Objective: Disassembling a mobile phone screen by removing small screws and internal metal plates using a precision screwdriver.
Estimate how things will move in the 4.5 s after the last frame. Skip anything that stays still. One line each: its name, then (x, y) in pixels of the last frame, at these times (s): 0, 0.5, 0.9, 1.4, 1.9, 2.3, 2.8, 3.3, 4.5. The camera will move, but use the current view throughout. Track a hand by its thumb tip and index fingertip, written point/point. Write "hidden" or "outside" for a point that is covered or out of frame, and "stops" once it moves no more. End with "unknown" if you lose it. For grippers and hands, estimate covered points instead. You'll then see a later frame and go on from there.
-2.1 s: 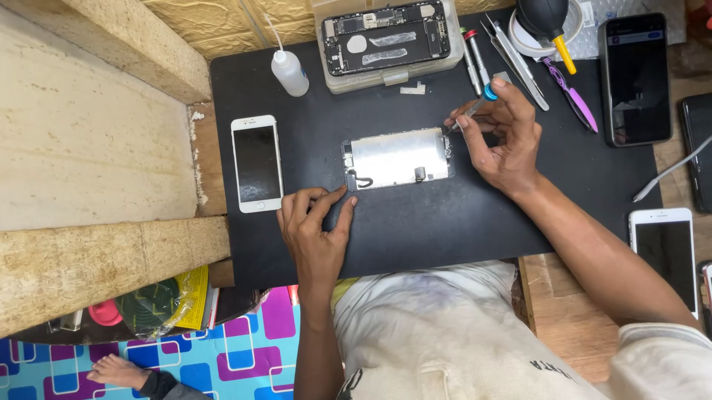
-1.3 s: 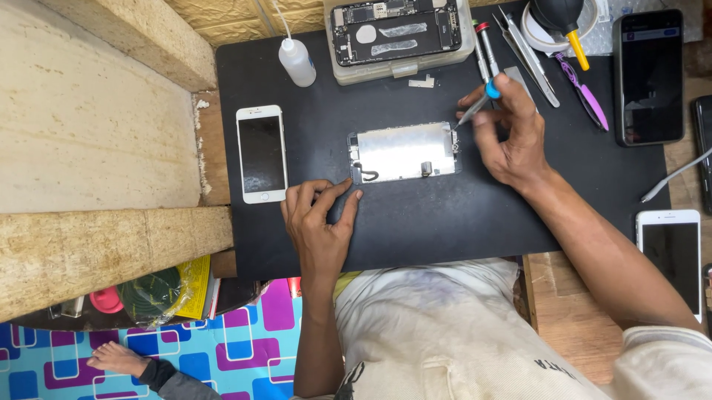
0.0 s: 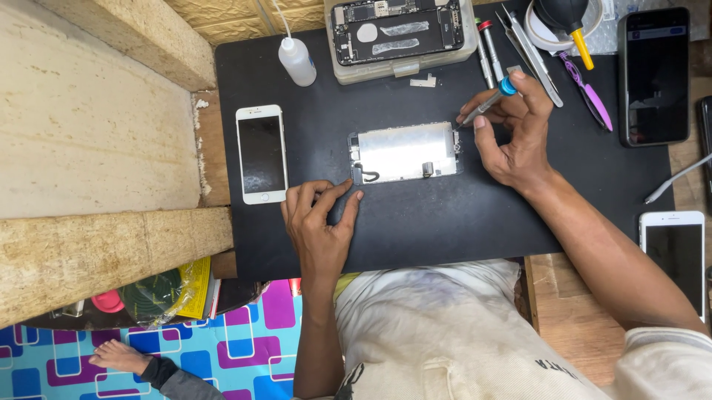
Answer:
blue-capped precision screwdriver: (485, 106) (486, 102) (524, 79) (495, 100) (524, 92) (495, 109) (490, 118) (478, 124) (494, 118)
right hand: (477, 117)/(514, 77) (469, 118)/(521, 67) (497, 91)/(509, 73) (471, 102)/(477, 96) (501, 95)/(509, 86) (480, 120)/(531, 74) (476, 123)/(519, 87) (477, 127)/(499, 96) (480, 130)/(525, 87)

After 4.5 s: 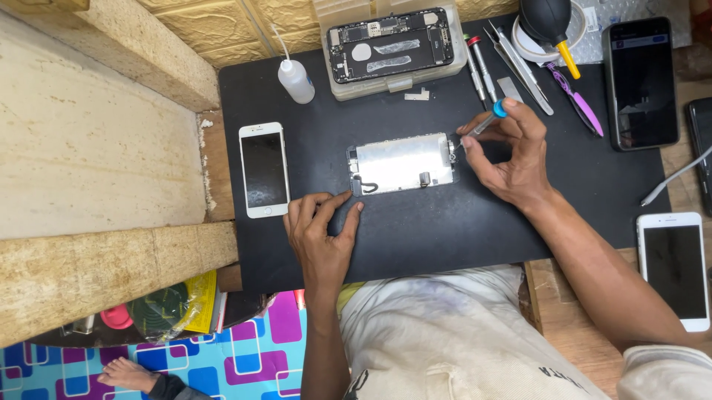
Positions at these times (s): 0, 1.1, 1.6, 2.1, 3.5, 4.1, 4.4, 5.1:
blue-capped precision screwdriver: (483, 124) (518, 100) (491, 116) (513, 108) (476, 137) (471, 138) (472, 137) (467, 141)
right hand: (470, 136)/(509, 94) (491, 105)/(501, 93) (468, 114)/(475, 106) (489, 110)/(498, 100) (467, 145)/(500, 106) (464, 144)/(492, 106) (462, 153)/(494, 108) (457, 150)/(480, 116)

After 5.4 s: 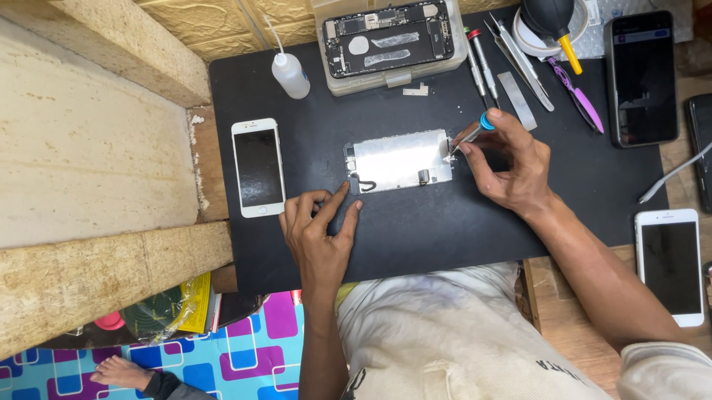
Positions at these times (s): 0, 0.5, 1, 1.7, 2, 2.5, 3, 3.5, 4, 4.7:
blue-capped precision screwdriver: (469, 134) (476, 134) (480, 137) (529, 95) (508, 113) (504, 119) (494, 136) (481, 142) stops
right hand: (466, 142)/(492, 105) (468, 143)/(504, 103) (473, 147)/(511, 106) (502, 110)/(524, 82) (481, 113)/(494, 109) (481, 116)/(490, 111) (469, 148)/(543, 99) (467, 147)/(508, 112) (473, 146)/(494, 113) (472, 148)/(502, 112)

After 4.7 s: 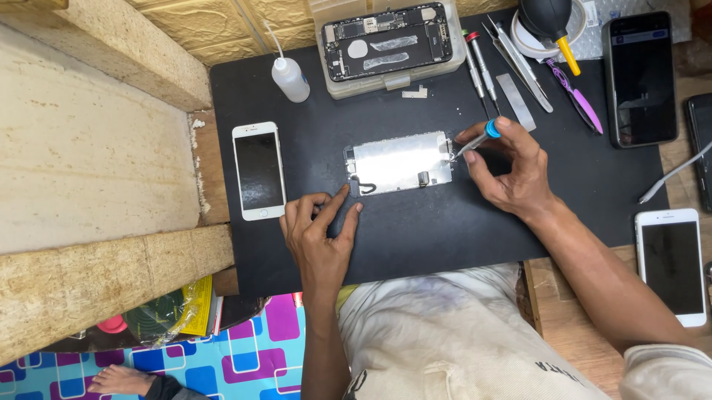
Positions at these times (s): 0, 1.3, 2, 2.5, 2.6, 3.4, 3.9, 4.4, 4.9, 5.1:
blue-capped precision screwdriver: (474, 142) (517, 96) (501, 109) (531, 77) (522, 78) (498, 91) stops
small metal bracket: hidden hidden hidden hidden hidden hidden (453, 148) (459, 149) (480, 119) (472, 112)
right hand: (471, 149)/(501, 112) (492, 113)/(558, 75) (486, 119)/(539, 82) (527, 99)/(543, 68) (521, 101)/(527, 80) (478, 141)/(478, 131) (457, 163)/(458, 143) (461, 163)/(462, 141) (488, 118)/(485, 108) (480, 112)/(477, 101)

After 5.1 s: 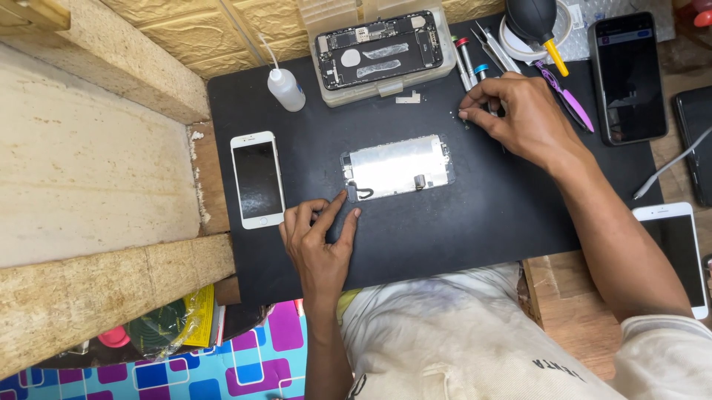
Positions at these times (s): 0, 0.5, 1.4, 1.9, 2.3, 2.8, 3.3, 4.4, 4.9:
phone screen assembly with silver backplate: (396, 167) (396, 167) (396, 167) (397, 170) (393, 173) (377, 179) stops
right hand: (470, 117)/(467, 106) (474, 129)/(471, 111) (477, 129)/(471, 120) (441, 195)/(433, 133) (428, 205)/(438, 142) (413, 226)/(420, 193) (412, 218)/(412, 212) (412, 221)/(415, 218) (417, 219)/(414, 217)

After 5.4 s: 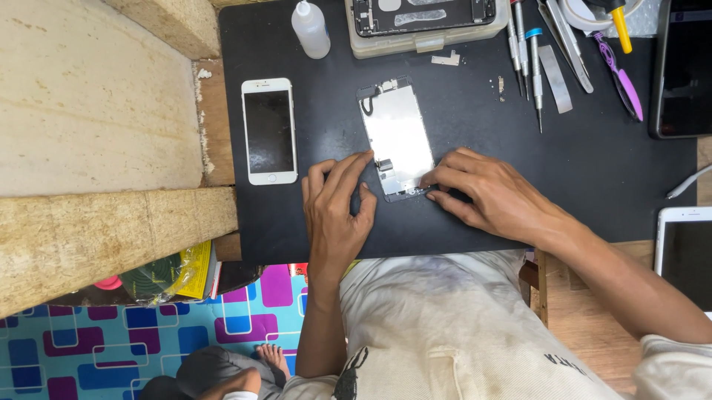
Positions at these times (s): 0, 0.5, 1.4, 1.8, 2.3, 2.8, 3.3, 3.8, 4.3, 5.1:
blue-capped precision screwdriver: (536, 78) (536, 78) (536, 78) (536, 78) (536, 78) (541, 65) (591, 93) (529, 159) (531, 177) (498, 124)
left hand: (363, 186)/(376, 154) (364, 185)/(376, 153) (356, 189)/(369, 149) (353, 181)/(361, 143) (387, 188)/(351, 136) (398, 176)/(353, 133) (380, 192)/(348, 143) (400, 210)/(347, 167) (377, 191)/(359, 153) (413, 212)/(368, 148)
right hand: (433, 196)/(430, 190) (433, 195)/(432, 186) (387, 204)/(436, 112) (432, 199)/(431, 110) (528, 105)/(548, 63) (535, 93)/(551, 50) (565, 116)/(609, 28) (504, 165)/(517, 143) (508, 186)/(515, 175) (471, 135)/(470, 129)

